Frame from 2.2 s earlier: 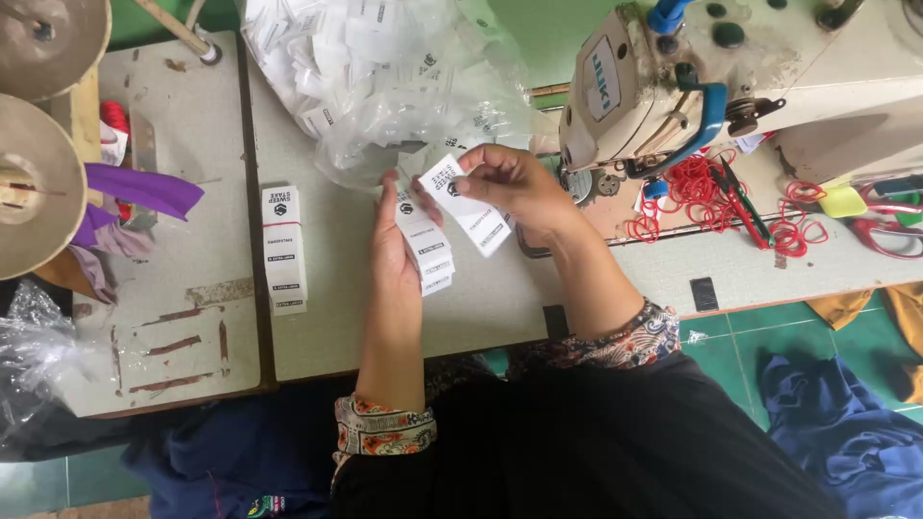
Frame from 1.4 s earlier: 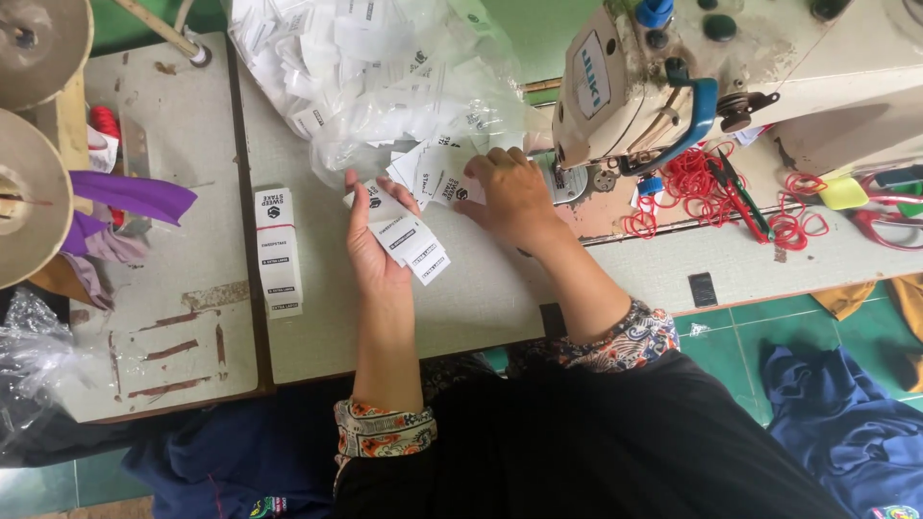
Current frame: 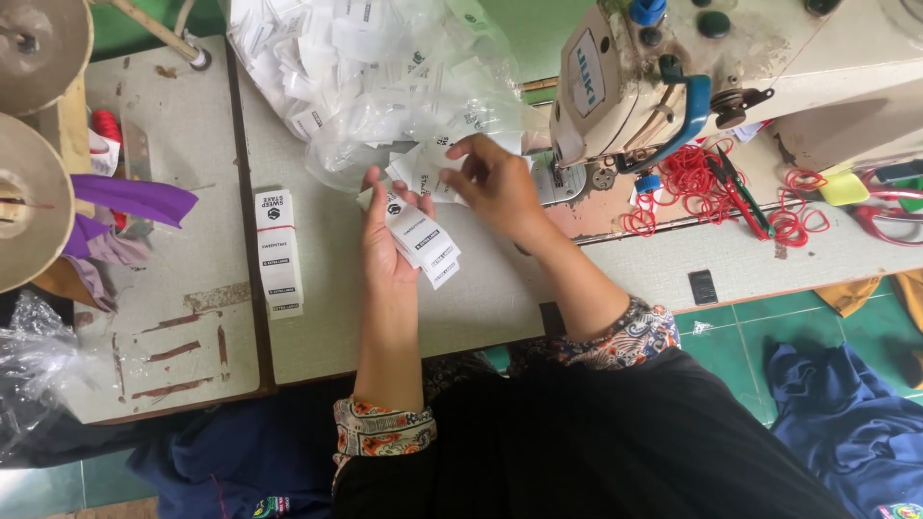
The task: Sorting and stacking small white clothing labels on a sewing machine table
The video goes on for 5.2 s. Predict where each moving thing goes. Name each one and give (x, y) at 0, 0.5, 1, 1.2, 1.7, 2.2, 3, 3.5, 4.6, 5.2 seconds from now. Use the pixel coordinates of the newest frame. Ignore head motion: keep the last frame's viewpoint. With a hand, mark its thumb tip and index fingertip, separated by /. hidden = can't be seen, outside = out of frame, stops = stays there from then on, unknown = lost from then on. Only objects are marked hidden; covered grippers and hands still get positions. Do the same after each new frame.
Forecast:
stack of white clothing labels: (417, 234) (414, 241) (419, 236) (419, 237) (422, 243) (422, 239) (398, 226) (404, 230) stops
white clothing label: hidden (459, 180) (453, 200) (451, 204) (430, 220) (412, 218) hidden hidden hidden hidden
white clothing label: hidden hidden hidden hidden hidden hidden (448, 181) (451, 188) (404, 216) hidden
left hand: (374, 185)/(373, 172) (368, 185)/(379, 178) (390, 185)/(385, 173) (390, 185)/(383, 174) (373, 180)/(390, 173) (361, 185)/(392, 168) (370, 191)/(350, 177) (388, 197)/(356, 175) (365, 183)/(374, 170) (376, 185)/(368, 177)
right hand: (448, 173)/(451, 159) (457, 197)/(461, 174) (447, 187)/(451, 176) (432, 215)/(437, 197) (418, 208)/(412, 177) (417, 206)/(413, 178) (447, 192)/(440, 170) (460, 203)/(453, 179) (415, 212)/(401, 207) (461, 200)/(460, 166)

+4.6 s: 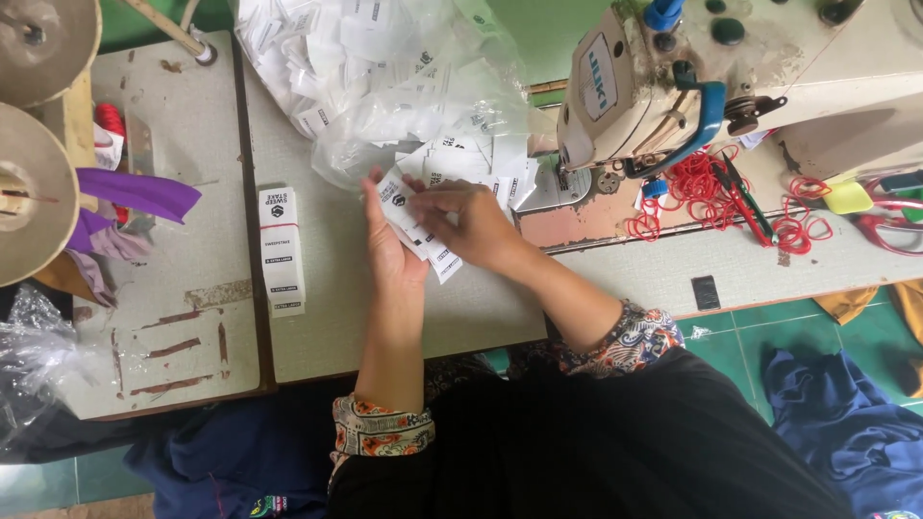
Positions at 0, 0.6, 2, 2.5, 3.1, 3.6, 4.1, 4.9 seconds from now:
white clothing label: hidden (466, 186) (451, 181) (443, 196) (441, 197) (441, 194) (421, 219) hidden
left hand: (370, 181)/(379, 168) (382, 183)/(373, 175) (395, 180)/(388, 170) (415, 184)/(396, 162) (414, 186)/(395, 163) (412, 182)/(395, 160) (392, 183)/(383, 167) (347, 184)/(360, 177)
right hand: (421, 211)/(407, 205) (466, 200)/(466, 166) (458, 173)/(458, 170) (448, 189)/(432, 161) (446, 190)/(428, 159) (448, 190)/(429, 158) (413, 206)/(419, 198) (412, 229)/(402, 206)

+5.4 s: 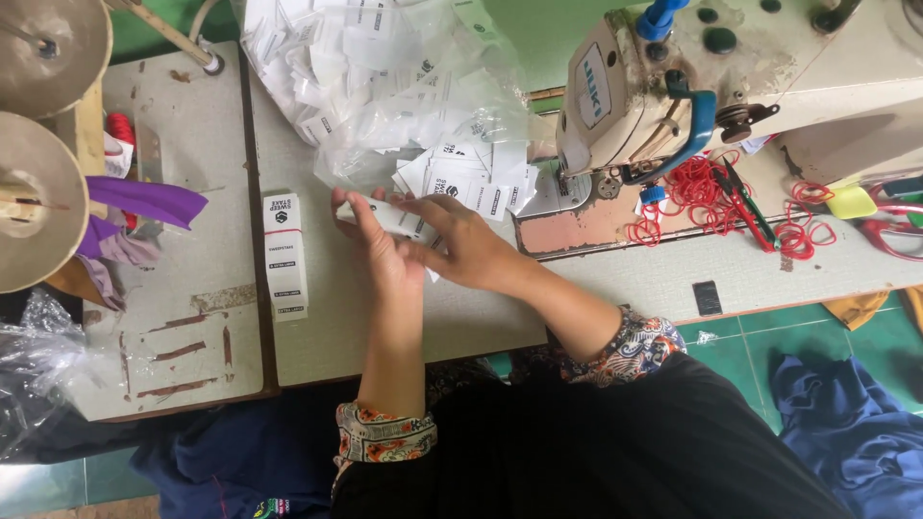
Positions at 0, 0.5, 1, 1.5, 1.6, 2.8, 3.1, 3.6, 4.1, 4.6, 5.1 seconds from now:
stack of white clothing labels: (387, 221) (396, 229) (404, 236) (403, 241) (403, 241) (426, 255) (430, 257) (429, 259) (430, 260) (424, 242) (396, 227)
white clothing label: (466, 193) (466, 193) (466, 193) (455, 192) (455, 191) (445, 211) (457, 212) (460, 212) (456, 210) (415, 221) hidden
left hand: (345, 197)/(340, 196) (348, 195)/(345, 192) (352, 194)/(354, 185) (351, 194)/(367, 184) (351, 193)/(368, 184) (404, 188)/(405, 187) (425, 193)/(415, 188) (427, 198)/(415, 190) (424, 201)/(418, 191) (394, 185)/(390, 169) (360, 187)/(344, 183)
right hand: (393, 248)/(395, 200) (408, 257)/(393, 219) (408, 239)/(397, 215) (458, 213)/(453, 183) (457, 211)/(455, 173) (451, 209)/(444, 197) (454, 206)/(447, 195) (459, 205)/(448, 192) (460, 207)/(429, 169) (420, 214)/(420, 192) (415, 269)/(398, 210)

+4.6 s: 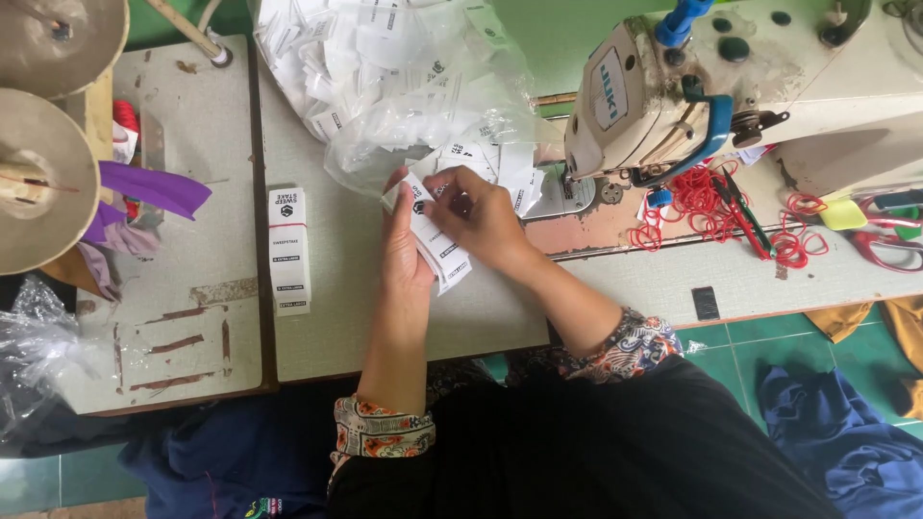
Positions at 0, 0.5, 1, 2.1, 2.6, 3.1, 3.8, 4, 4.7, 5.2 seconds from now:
stack of white clothing labels: (431, 239) (405, 223) (406, 227) (413, 243) (414, 241) (424, 246) (420, 242) (422, 239) (426, 242) (432, 248)
white clothing label: hidden hidden hidden hidden (511, 195) (445, 209) (416, 228) hidden hidden hidden
white clothing label: hidden hidden hidden hidden hidden hidden hidden hidden (507, 193) (407, 199)
left hand: (404, 182)/(399, 166) (371, 183)/(353, 178) (372, 188)/(365, 182) (358, 192)/(389, 181) (360, 190)/(390, 181) (370, 183)/(399, 177) (386, 186)/(392, 172) (389, 185)/(384, 176) (388, 186)/(393, 176) (381, 171)/(412, 168)
right hand: (430, 211)/(430, 189) (425, 264)/(410, 206) (406, 283)/(391, 231) (510, 187)/(512, 179) (487, 200)/(488, 195) (474, 202)/(457, 194) (429, 250)/(428, 231) (495, 203)/(490, 185) (516, 181)/(512, 171) (455, 196)/(445, 183)

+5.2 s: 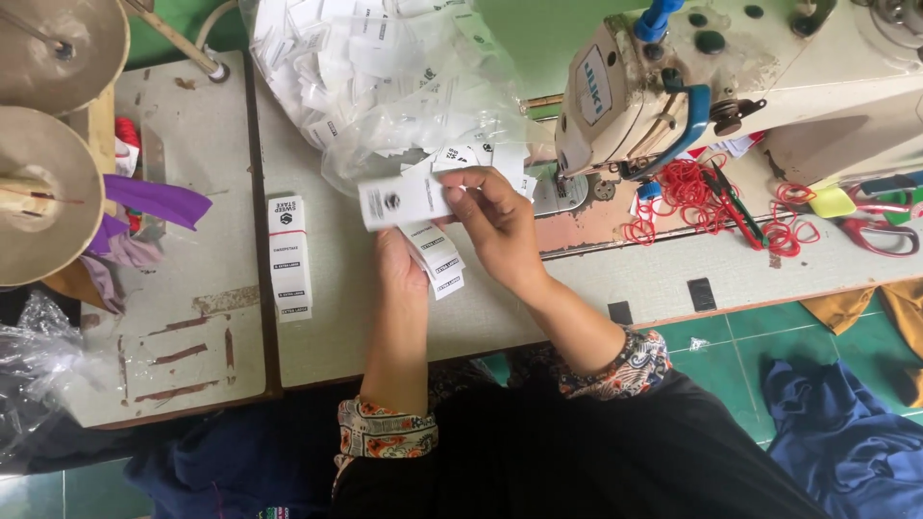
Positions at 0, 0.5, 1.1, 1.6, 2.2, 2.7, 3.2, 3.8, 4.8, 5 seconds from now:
stack of white clothing labels: (431, 249) (424, 241) (427, 245) (434, 247) (424, 241) (415, 242) (417, 241) (419, 240) (410, 219) (410, 232)
white clothing label: (405, 199) (420, 227) hidden hidden hidden hidden hidden hidden hidden hidden
white clothing label: hidden hidden hidden (424, 208) (419, 228) hidden hidden hidden hidden hidden
white clothing label: hidden hidden hidden hidden (460, 201) (458, 198) (449, 199) (435, 195) hidden hidden
left hand: (379, 175)/(409, 171) (384, 184)/(394, 179) (373, 187)/(397, 186) (377, 187)/(403, 183) (377, 188)/(394, 184) (364, 192)/(372, 186) (364, 190)/(373, 185) (356, 191)/(383, 180) (371, 187)/(367, 181) (354, 190)/(370, 180)
right hand: (452, 194)/(442, 182) (440, 266)/(437, 228) (504, 195)/(503, 176) (448, 199)/(434, 188) (439, 266)/(440, 230) (475, 216)/(474, 189) (474, 215)/(470, 197) (426, 217)/(428, 187) (421, 253)/(412, 207) (439, 249)/(420, 209)

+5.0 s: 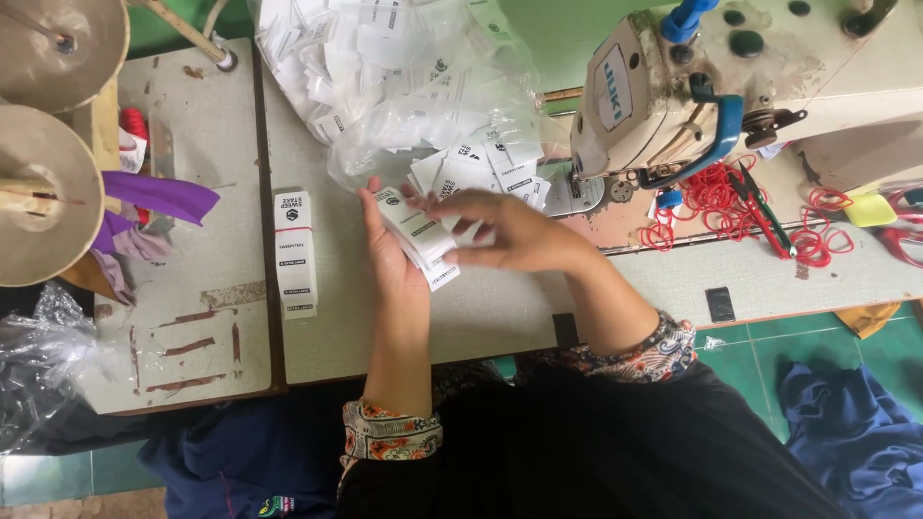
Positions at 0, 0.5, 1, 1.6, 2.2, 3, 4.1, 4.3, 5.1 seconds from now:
white clothing label: hidden (468, 195) (472, 197) (476, 193) (460, 201) (418, 224) hidden hidden hidden
left hand: (360, 192)/(377, 181) (374, 195)/(379, 181) (381, 194)/(382, 184) (385, 193)/(386, 186) (396, 191)/(396, 186) (348, 201)/(383, 186) (391, 192)/(385, 186) stops
right hand: (443, 261)/(426, 217) (470, 206)/(480, 173) (486, 198)/(484, 177) (506, 216)/(506, 193) (479, 196)/(459, 173) (452, 227)/(443, 220) (489, 214)/(502, 192) (490, 214)/(501, 198) (489, 196)/(496, 194)

